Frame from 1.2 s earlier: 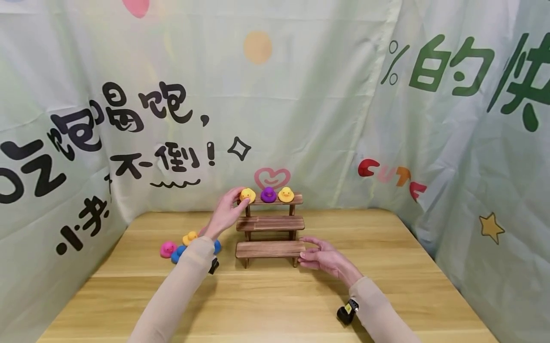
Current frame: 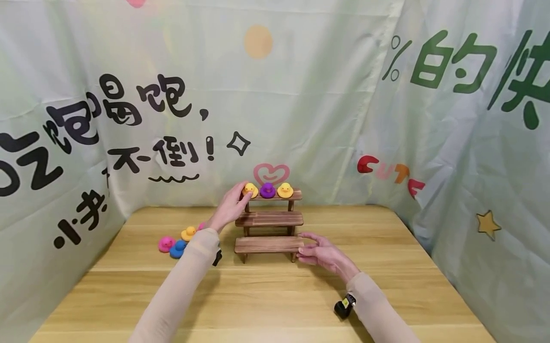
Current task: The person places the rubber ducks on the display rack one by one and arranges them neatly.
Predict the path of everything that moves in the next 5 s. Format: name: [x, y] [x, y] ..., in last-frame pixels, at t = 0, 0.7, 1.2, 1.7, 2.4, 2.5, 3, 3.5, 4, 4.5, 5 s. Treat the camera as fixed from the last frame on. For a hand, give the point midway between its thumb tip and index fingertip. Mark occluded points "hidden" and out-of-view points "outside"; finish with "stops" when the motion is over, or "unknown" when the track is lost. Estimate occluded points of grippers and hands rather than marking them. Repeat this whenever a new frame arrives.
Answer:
left hand: [256, 188] [256, 189] [252, 188] [238, 190] [225, 216] [224, 221] [219, 236] [217, 242] stops

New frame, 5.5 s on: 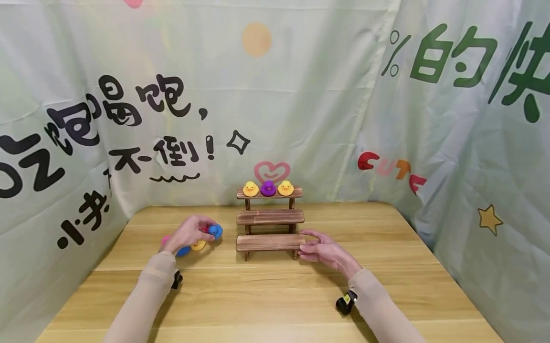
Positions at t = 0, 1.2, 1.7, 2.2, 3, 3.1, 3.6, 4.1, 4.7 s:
blue rubber duck: [215, 232] [223, 221] [229, 217] [239, 215] [257, 216] [260, 215] [270, 213] [275, 212] [283, 212]
left hand: [220, 233] [230, 223] [236, 217] [244, 214] [265, 214] [267, 214] [278, 213] [284, 212] [291, 211]

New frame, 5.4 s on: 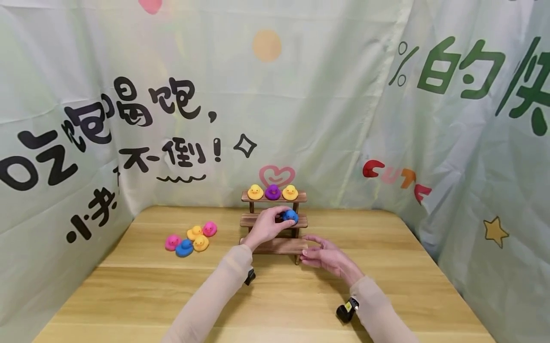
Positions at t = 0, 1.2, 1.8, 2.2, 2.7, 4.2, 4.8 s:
left hand: [298, 216] [289, 217] [268, 216] [261, 216] [244, 221] [205, 239] [205, 244]

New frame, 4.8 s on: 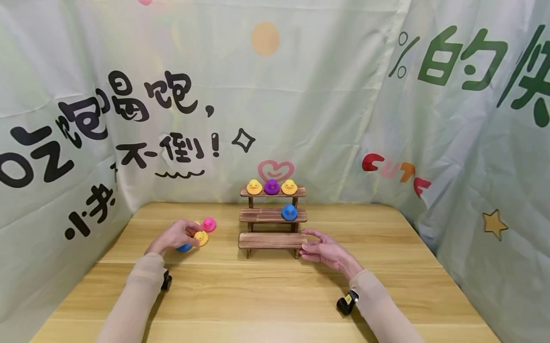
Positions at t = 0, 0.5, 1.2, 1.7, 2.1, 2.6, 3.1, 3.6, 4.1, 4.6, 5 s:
yellow rubber duck: [200, 238] [202, 235] [207, 225] [212, 220] [217, 215] [229, 214] [236, 213] [245, 212] [254, 213] [260, 213] [265, 212]
left hand: [205, 240] [207, 236] [212, 226] [219, 221] [222, 215] [234, 214] [241, 212] [251, 212] [261, 213] [266, 215] [272, 213]

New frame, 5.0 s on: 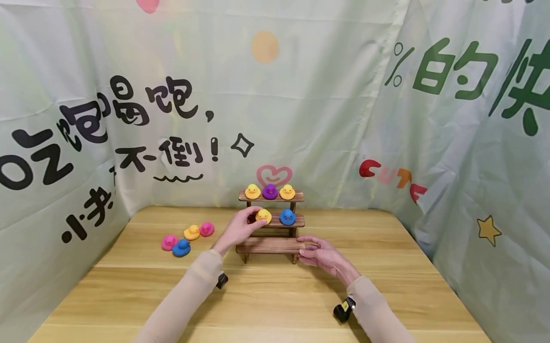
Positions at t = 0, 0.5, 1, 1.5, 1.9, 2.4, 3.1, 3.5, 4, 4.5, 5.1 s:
left hand: [270, 217] [275, 216] [276, 216] [276, 216] [276, 215] [277, 215] [268, 216] [259, 218] [241, 217] [219, 221] [200, 229]

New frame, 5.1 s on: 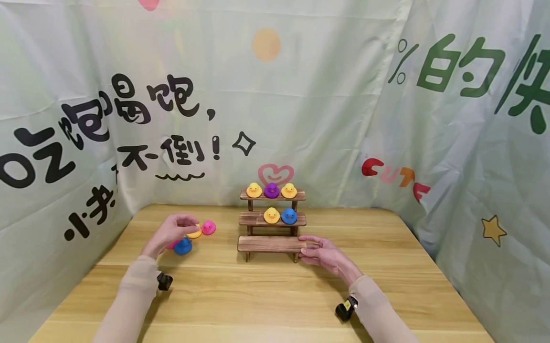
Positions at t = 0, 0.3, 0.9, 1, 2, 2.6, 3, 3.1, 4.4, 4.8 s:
blue rubber duck: [183, 246] [183, 246] [183, 246] [183, 246] [195, 249] [197, 248] [199, 246] [199, 246] [218, 229] [225, 225]
left hand: [201, 227] [196, 232] [192, 241] [192, 242] [200, 252] [202, 252] [203, 249] [204, 248] [223, 231] [230, 226]

